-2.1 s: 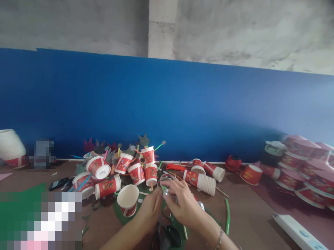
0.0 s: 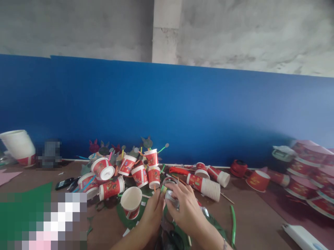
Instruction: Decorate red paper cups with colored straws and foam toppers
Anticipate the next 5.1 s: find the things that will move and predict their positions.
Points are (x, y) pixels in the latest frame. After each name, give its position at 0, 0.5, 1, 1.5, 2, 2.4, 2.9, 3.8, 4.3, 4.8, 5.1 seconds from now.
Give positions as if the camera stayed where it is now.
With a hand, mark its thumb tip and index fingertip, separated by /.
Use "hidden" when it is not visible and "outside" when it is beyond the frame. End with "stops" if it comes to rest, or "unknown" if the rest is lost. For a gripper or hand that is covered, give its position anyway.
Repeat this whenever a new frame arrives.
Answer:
small clear tape roll: (172, 199) (172, 197) (173, 197) (168, 192) (167, 196) (169, 200) (169, 200) (169, 196) (168, 197) (171, 195) (171, 195)
bundle of green, yellow and white straws: (163, 190) (164, 191) (163, 191) (165, 205) (161, 219) (162, 225) (161, 228) (156, 216) (160, 202) (159, 205) (158, 207)
left hand: (166, 191)/(170, 188) (163, 189)/(168, 195) (161, 189)/(163, 198) (169, 194)/(169, 211) (173, 201)/(171, 223) (177, 207)/(177, 227) (177, 210)/(175, 223) (169, 193)/(165, 203) (166, 198)/(164, 204) (167, 191)/(162, 200) (166, 191)/(162, 199)
right hand: (170, 199)/(165, 186) (170, 199)/(164, 186) (172, 197)/(166, 185) (172, 199)/(164, 187) (175, 208)/(163, 188) (172, 200)/(165, 191) (166, 195)/(164, 189) (168, 189)/(166, 186) (167, 193)/(164, 188) (171, 192)/(167, 186) (172, 193)/(168, 186)

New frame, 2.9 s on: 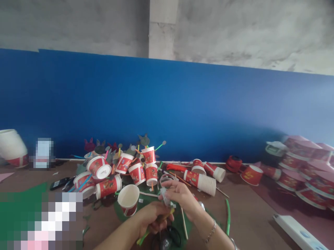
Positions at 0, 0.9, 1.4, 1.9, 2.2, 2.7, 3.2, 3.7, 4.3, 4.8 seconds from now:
small clear tape roll: (165, 197) (166, 193) (165, 194) (168, 192) (168, 192) (166, 193) (167, 193) (166, 194) (164, 188) (163, 187)
bundle of green, yellow and white straws: (158, 224) (153, 213) (158, 199) (156, 202) (155, 203) (154, 205) (156, 200) (156, 203) (155, 206) (156, 210)
left hand: (174, 206)/(172, 219) (166, 190)/(162, 199) (163, 195)/(161, 200) (164, 188)/(159, 196) (163, 187)/(159, 195) (160, 184)/(159, 193) (162, 185)/(160, 194) (160, 184)/(158, 193) (162, 184)/(162, 197) (166, 190)/(165, 204)
right hand: (163, 192)/(161, 186) (164, 186)/(162, 183) (164, 190)/(160, 185) (167, 189)/(164, 183) (169, 189)/(165, 183) (170, 192)/(164, 185) (169, 191)/(164, 183) (170, 194)/(163, 182) (170, 192)/(163, 182) (170, 196)/(162, 180)

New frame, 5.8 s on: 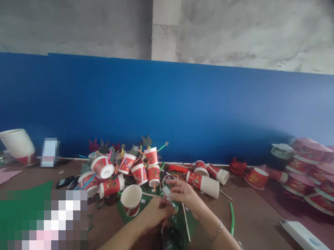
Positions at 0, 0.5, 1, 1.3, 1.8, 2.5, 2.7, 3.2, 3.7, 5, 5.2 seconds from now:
bundle of green, yellow and white straws: (170, 210) (171, 211) (168, 209) (169, 209) (168, 210) (161, 216) (161, 216) (162, 213) (161, 218) (152, 217) (152, 217)
left hand: (178, 207)/(172, 216) (178, 206)/(172, 218) (177, 206)/(174, 217) (178, 209)/(174, 218) (179, 207)/(178, 213) (175, 202)/(176, 208) (175, 205)/(174, 195) (175, 198)/(174, 203) (177, 205)/(176, 209) (168, 192)/(165, 198) (166, 191)/(164, 196)
right hand: (168, 195)/(166, 183) (168, 195)/(166, 183) (167, 192)/(167, 183) (166, 193)/(165, 184) (167, 191)/(166, 184) (169, 188)/(166, 182) (170, 186)/(168, 181) (171, 184)/(170, 180) (166, 191)/(166, 185) (167, 191)/(166, 187) (169, 191)/(167, 186)

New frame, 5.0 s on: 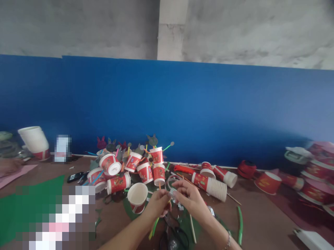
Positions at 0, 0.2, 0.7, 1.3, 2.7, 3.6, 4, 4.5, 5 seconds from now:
small clear tape roll: (174, 194) (173, 193) (174, 194) (173, 190) (174, 201) (177, 212) (178, 213) stops
bundle of green, yellow and white straws: (158, 216) (158, 215) (159, 211) (160, 203) (165, 195) (168, 199) stops
black-handled scissors: (174, 235) (174, 235) (174, 235) (174, 235) (204, 209) (194, 208) stops
left hand: (174, 192)/(170, 198) (172, 191)/(170, 196) (170, 187)/(168, 193) (168, 183)/(166, 191) (169, 194)/(173, 194) (173, 198)/(177, 199) stops
right hand: (173, 191)/(172, 187) (175, 191)/(173, 186) (177, 193)/(173, 188) (181, 195)/(177, 186) (218, 217)/(202, 211) (205, 213)/(193, 210) (202, 219)/(194, 212) stops

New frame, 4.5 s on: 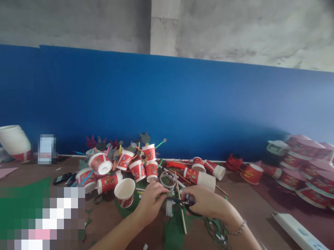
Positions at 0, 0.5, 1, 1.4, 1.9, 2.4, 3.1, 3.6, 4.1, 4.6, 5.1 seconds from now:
small clear tape roll: (170, 207) (170, 206) (167, 202) (169, 203) (159, 210) stops
bundle of green, yellow and white straws: (162, 194) (162, 195) (161, 193) (160, 194) (160, 191) (165, 209) (162, 207) (166, 208) (167, 204) (167, 204) (164, 193)
black-handled scissors: (183, 202) (182, 201) (185, 199) (184, 201) (181, 201) (174, 208) (175, 216) stops
left hand: (166, 195)/(171, 195) (165, 194)/(170, 195) (164, 191)/(169, 192) (165, 192)/(169, 192) (164, 189)/(167, 189) (165, 187)/(163, 187) (167, 188)/(161, 183) (171, 196)/(166, 200) (168, 195)/(169, 188) (166, 192)/(168, 189) (163, 185)/(164, 188)
right hand: (191, 211)/(184, 203) (191, 210)/(183, 203) (194, 209)/(187, 201) (194, 208)/(187, 207) (190, 208)/(183, 205) (179, 217)/(176, 207) (165, 184)/(164, 192) (166, 182)/(169, 189) (169, 176)/(172, 185) (169, 178)/(169, 185) (168, 178)/(168, 183)

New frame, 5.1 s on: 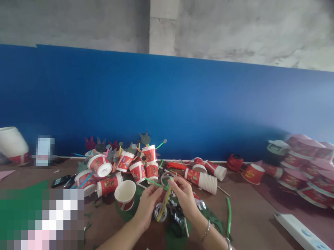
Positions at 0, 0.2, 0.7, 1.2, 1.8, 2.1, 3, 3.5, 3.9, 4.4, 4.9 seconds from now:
bundle of green, yellow and white straws: (165, 195) (165, 197) (163, 192) (163, 195) (166, 205) (162, 197) (165, 199) (169, 189) (166, 195) (164, 197) (163, 199)
left hand: (164, 187)/(165, 190) (165, 189)/(164, 192) (165, 190)/(164, 192) (164, 189)/(162, 195) (172, 199)/(167, 205) (164, 184)/(162, 189) (172, 200)/(166, 205) (160, 182)/(160, 181) (158, 180)/(160, 185) (165, 185)/(161, 190) (165, 185)/(158, 193)
right hand: (170, 180)/(169, 184) (170, 180)/(169, 184) (169, 183)/(167, 186) (170, 181)/(168, 186) (162, 190)/(166, 198) (161, 191)/(161, 189) (165, 189)/(169, 198) (175, 175)/(176, 183) (169, 182)/(171, 192) (164, 191)/(168, 200) (162, 188)/(168, 197)

